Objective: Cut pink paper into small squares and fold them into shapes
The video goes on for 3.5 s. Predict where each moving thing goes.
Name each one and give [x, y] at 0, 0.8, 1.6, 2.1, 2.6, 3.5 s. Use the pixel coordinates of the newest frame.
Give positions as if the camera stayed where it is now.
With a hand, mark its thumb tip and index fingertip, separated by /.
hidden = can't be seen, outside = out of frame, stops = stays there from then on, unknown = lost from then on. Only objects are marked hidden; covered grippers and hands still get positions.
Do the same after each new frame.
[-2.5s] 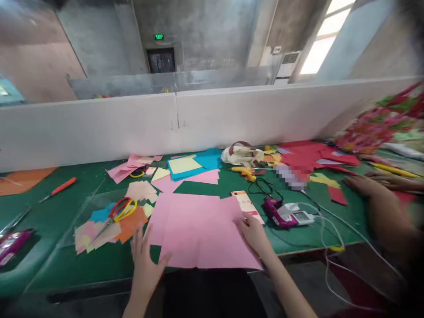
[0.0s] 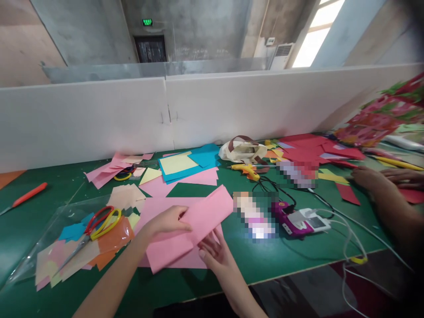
pink paper sheet: [191, 228] [176, 186] [182, 174] [185, 170] [187, 166] [187, 165]
left hand: [192, 229]/[189, 223] [176, 193]/[174, 188] [184, 200]/[185, 199] [181, 198]/[184, 203] [181, 201]/[179, 201] [182, 202]/[178, 204]
right hand: [204, 249]/[211, 224] [181, 204]/[185, 188] [189, 195]/[192, 183] [191, 192]/[194, 180] [191, 191]/[198, 177] [192, 191]/[198, 175]

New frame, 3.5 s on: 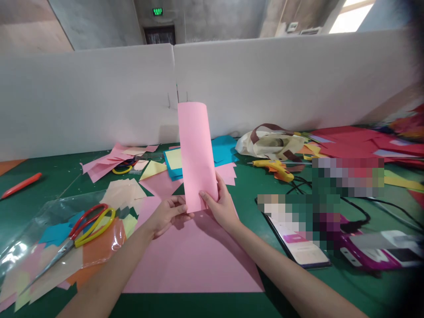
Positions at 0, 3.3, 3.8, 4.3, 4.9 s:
pink paper sheet: [197, 157] [178, 190] [176, 189] [191, 205] [185, 220]
right hand: [203, 191]/[211, 170] [195, 199]/[193, 213] [190, 208]/[200, 223] [203, 190]/[200, 198] [190, 213]/[186, 205]

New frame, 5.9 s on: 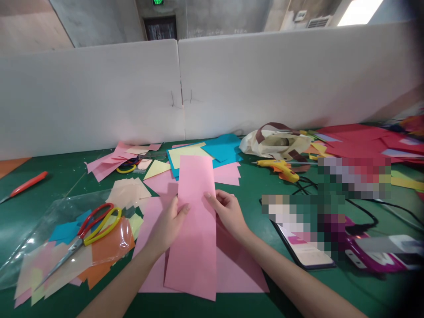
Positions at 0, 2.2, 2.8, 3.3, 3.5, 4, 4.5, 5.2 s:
pink paper sheet: [195, 223] [195, 253] [199, 256] [197, 257] [197, 257] [197, 263] [206, 252] [202, 215]
left hand: [189, 203]/[188, 199] [184, 205]/[179, 201] [190, 206]/[184, 199] [192, 210]/[185, 201] [191, 208]/[187, 202] [196, 215]/[197, 215] [206, 227]/[205, 209] [189, 207]/[190, 205]
right hand: [207, 194]/[205, 203] [205, 202]/[206, 213] [216, 190]/[208, 196] [209, 194]/[206, 196] [209, 194]/[205, 193] [205, 207]/[202, 206] [236, 179]/[233, 181] [222, 183]/[224, 198]

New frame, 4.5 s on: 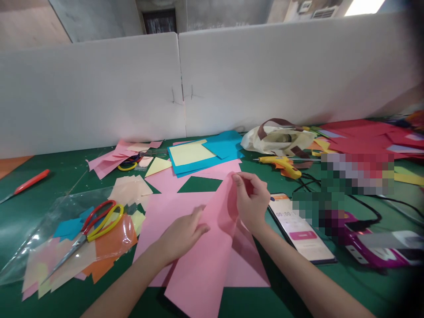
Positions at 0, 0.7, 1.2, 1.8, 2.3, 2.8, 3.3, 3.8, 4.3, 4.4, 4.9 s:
pink paper sheet: [208, 247] [203, 212] [199, 205] [197, 198] [191, 194] [185, 190] [206, 213] [222, 268] [222, 269] [220, 268] [218, 268]
left hand: [207, 223]/[206, 206] [191, 204]/[191, 202] [186, 199]/[185, 196] [180, 196]/[175, 191] unknown
right hand: [237, 176]/[234, 178] [224, 179]/[225, 195] [211, 188]/[210, 200] [207, 193]/[201, 201] unknown

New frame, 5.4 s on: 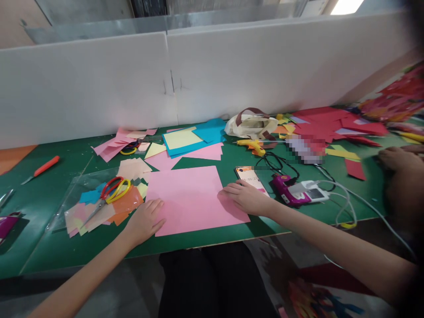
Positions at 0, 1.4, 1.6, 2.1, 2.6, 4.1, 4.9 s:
pink paper sheet: [199, 212] [208, 222] [207, 221] [203, 219] [202, 220] [201, 220] [203, 232]
left hand: [165, 218]/[164, 204] [188, 215]/[193, 202] [187, 214]/[192, 201] [174, 214]/[174, 200] [172, 215]/[170, 197] [167, 208]/[163, 216] [132, 222]/[144, 209]
right hand: [232, 199]/[222, 197] [204, 213]/[194, 202] [200, 212]/[193, 202] [217, 211]/[211, 204] [240, 217]/[238, 207] [247, 238]/[236, 233] [260, 236]/[255, 234]

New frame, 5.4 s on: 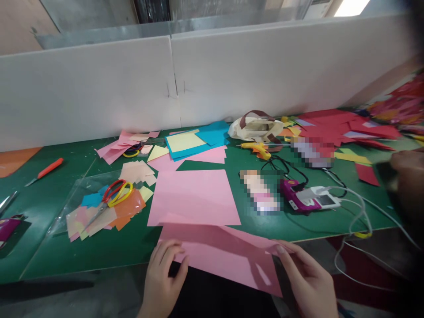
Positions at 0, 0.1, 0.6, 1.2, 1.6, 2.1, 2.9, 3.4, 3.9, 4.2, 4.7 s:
pink paper sheet: [219, 253] [218, 252] [218, 257] [208, 243] [205, 230] [201, 220] [200, 216] stops
left hand: [182, 257]/[183, 255] [187, 245]/[182, 231] [206, 215]/[198, 196] [187, 206]/[190, 192] [188, 189]/[188, 178] [188, 186]/[191, 178] [188, 187]/[191, 179] [188, 187]/[190, 178] [188, 185]/[190, 178] [187, 187]/[190, 179] [190, 190]/[191, 179]
right hand: [276, 248]/[272, 247] [274, 245]/[269, 243] [228, 229]/[214, 214] [208, 187]/[218, 195] [206, 181]/[202, 171] [205, 183]/[198, 182] [206, 183]/[198, 182] [207, 183]/[199, 181] stops

